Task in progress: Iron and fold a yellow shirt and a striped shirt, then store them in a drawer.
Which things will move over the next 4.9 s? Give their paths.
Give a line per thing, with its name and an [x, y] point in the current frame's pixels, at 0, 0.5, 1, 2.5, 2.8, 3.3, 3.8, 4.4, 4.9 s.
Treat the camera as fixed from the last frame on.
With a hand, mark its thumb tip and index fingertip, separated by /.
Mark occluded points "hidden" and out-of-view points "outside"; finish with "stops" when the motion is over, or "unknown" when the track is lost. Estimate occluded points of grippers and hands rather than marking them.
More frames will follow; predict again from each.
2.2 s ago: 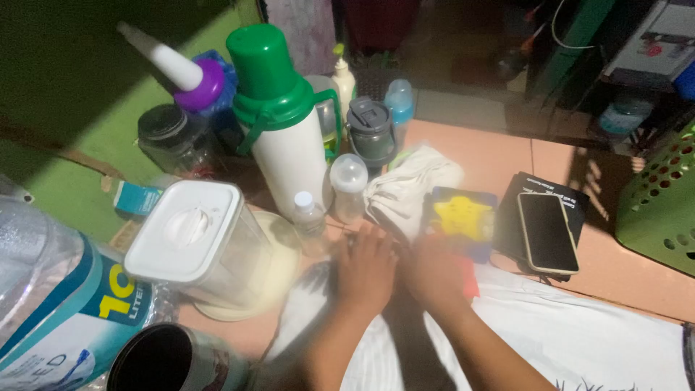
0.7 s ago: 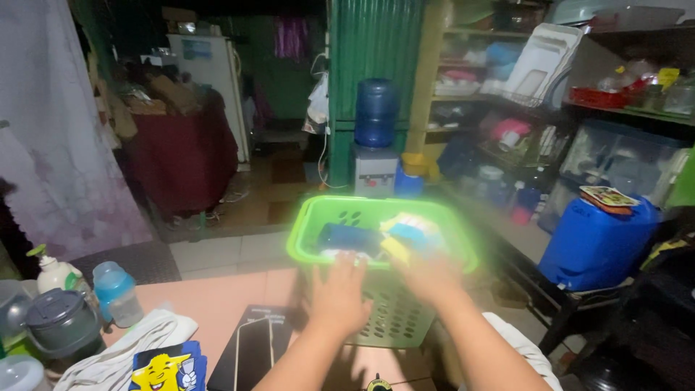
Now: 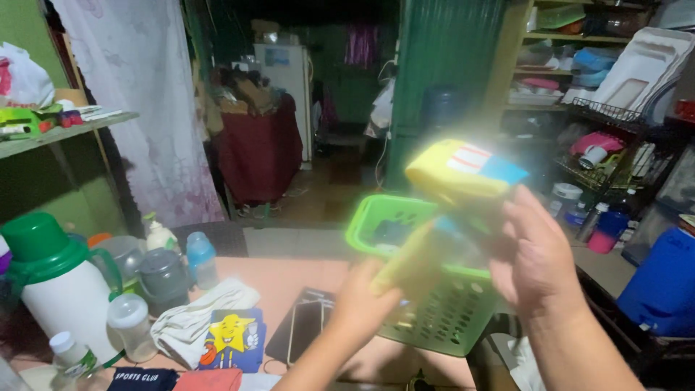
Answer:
yellow child's T-shirt: [447, 201] [283, 384] outside outside outside [257, 332] outside outside outside
left hand: [395, 291]/[380, 264] [215, 382]/[218, 367] outside outside outside [120, 284]/[141, 271] [154, 352]/[176, 343] outside outside
right hand: [500, 199]/[480, 185] [374, 360]/[382, 345] unknown

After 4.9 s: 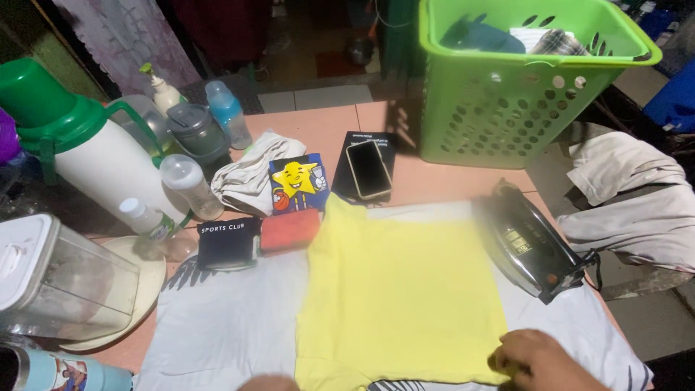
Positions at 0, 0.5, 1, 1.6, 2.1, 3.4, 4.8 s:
black clothes iron: [534, 243] [518, 240] [477, 313] [352, 320] [460, 290] [490, 242] [530, 232]
left hand: [294, 373]/[299, 369] [311, 304]/[298, 311] [298, 309]/[299, 314] [294, 304]/[289, 311] [303, 296]/[289, 293] [305, 253]/[305, 257] [349, 307]/[325, 272]
right hand: [518, 370]/[499, 348] [511, 229]/[533, 218] [495, 308]/[515, 294] [345, 324]/[361, 302] [460, 286]/[488, 284] [477, 221]/[507, 232] [465, 264]/[467, 249]

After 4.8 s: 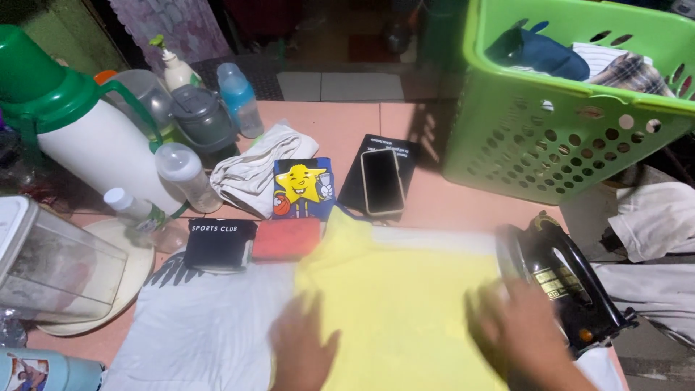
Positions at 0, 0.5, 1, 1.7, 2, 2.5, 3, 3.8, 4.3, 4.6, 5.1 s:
yellow child's T-shirt: [400, 317] [398, 328] [399, 346] [395, 352] [395, 352] [395, 352] [395, 352] [395, 352] [395, 352] [395, 352] [389, 338]
black clothes iron: [559, 282] [559, 282] [559, 282] [501, 262] [395, 309] [362, 292] [376, 292] [552, 293] [552, 291] [554, 294] [578, 289]
left hand: [340, 333]/[319, 291] [299, 387]/[279, 356] outside/[254, 368] [316, 276]/[313, 279] [317, 279]/[311, 278] [315, 279]/[309, 281] [313, 280]/[307, 280] [314, 277]/[305, 275] [313, 278]/[305, 276] [318, 283]/[309, 278] [325, 267]/[318, 251]
right hand: [476, 313]/[481, 296] outside/[459, 390] [538, 383]/[544, 354] [490, 241]/[520, 238] [375, 294]/[395, 284] [330, 265]/[346, 257] [357, 277]/[381, 276] [539, 258]/[574, 269] [546, 257]/[579, 260] [529, 255]/[563, 244] [478, 293]/[471, 294]

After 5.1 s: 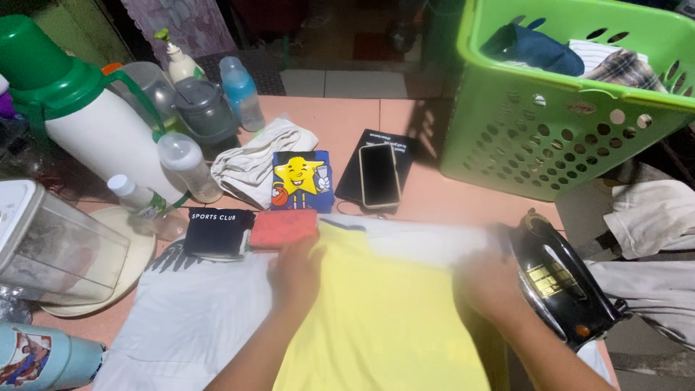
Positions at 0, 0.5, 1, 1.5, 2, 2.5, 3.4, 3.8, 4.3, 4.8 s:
yellow child's T-shirt: [382, 324] [402, 279] [403, 287] stops
black clothes iron: [559, 280] [559, 280] [543, 283] [405, 324] [319, 341] [318, 336] [532, 320] [554, 299] [561, 300] [575, 313]
left hand: [321, 252]/[315, 237] [341, 190]/[332, 182] [296, 309]/[281, 307] [288, 369]/[275, 349] [270, 382]/[247, 360] [247, 345]/[237, 337] [368, 348]/[360, 302] [369, 350]/[363, 304] [326, 375]/[340, 340] [296, 346]/[306, 329]
right hand: [469, 280]/[463, 282] [481, 216]/[488, 206] [526, 242]/[555, 252] [400, 317]/[421, 291] [296, 357]/[306, 313] [292, 351]/[311, 312] [509, 280]/[546, 294] [550, 249]/[588, 262] [547, 282]/[577, 257] [459, 382]/[454, 328]

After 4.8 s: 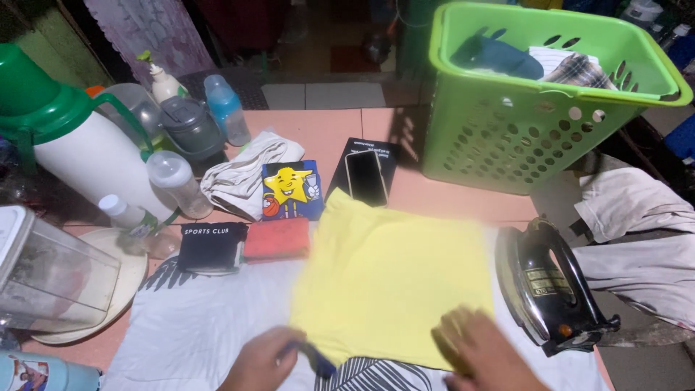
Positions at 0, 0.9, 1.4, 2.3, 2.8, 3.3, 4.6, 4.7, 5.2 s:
yellow child's T-shirt: [393, 288] [389, 214] [402, 351] [399, 332] [421, 210] [394, 327] stops
left hand: [294, 351]/[302, 334] [266, 163]/[270, 151] unknown
right hand: [453, 371]/[444, 319] [537, 230]/[531, 213] outside [513, 357]/[512, 359] [603, 202]/[596, 207] [505, 375]/[515, 383] [485, 350]/[501, 357] [478, 350]/[495, 353] outside/[407, 341]

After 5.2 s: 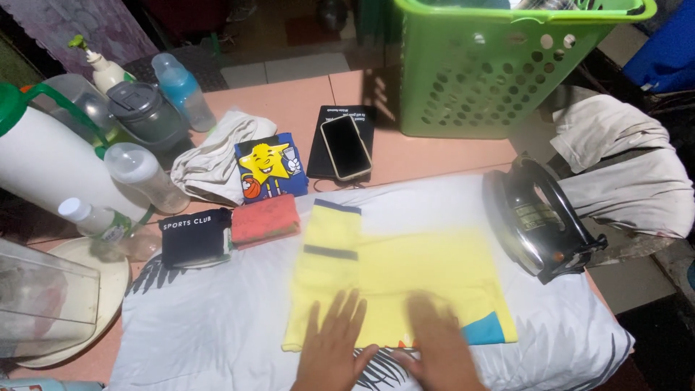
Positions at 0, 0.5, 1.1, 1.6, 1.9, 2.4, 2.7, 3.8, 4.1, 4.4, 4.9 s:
yellow child's T-shirt: [396, 288] [396, 288] [396, 289] [395, 294] [394, 292] [394, 292] [387, 285] [400, 313] [395, 316] stops
left hand: [374, 347]/[357, 300] [332, 311]/[317, 274] [315, 261]/[300, 246] [300, 356]/[305, 341] [316, 359]/[318, 327] [315, 324]/[307, 292] [313, 245]/[296, 232] [304, 322]/[298, 329] [297, 323]/[295, 326] [291, 321]/[298, 317] [299, 333]/[289, 335]
right hand: [395, 354]/[411, 298] [417, 320]/[444, 279] [349, 270]/[352, 257] [351, 353]/[346, 339] [356, 364]/[340, 328] [403, 304]/[401, 262] [453, 243]/[444, 231] [487, 326]/[476, 303] [489, 328]/[476, 307] [499, 328]/[484, 311] [495, 344]/[480, 319]

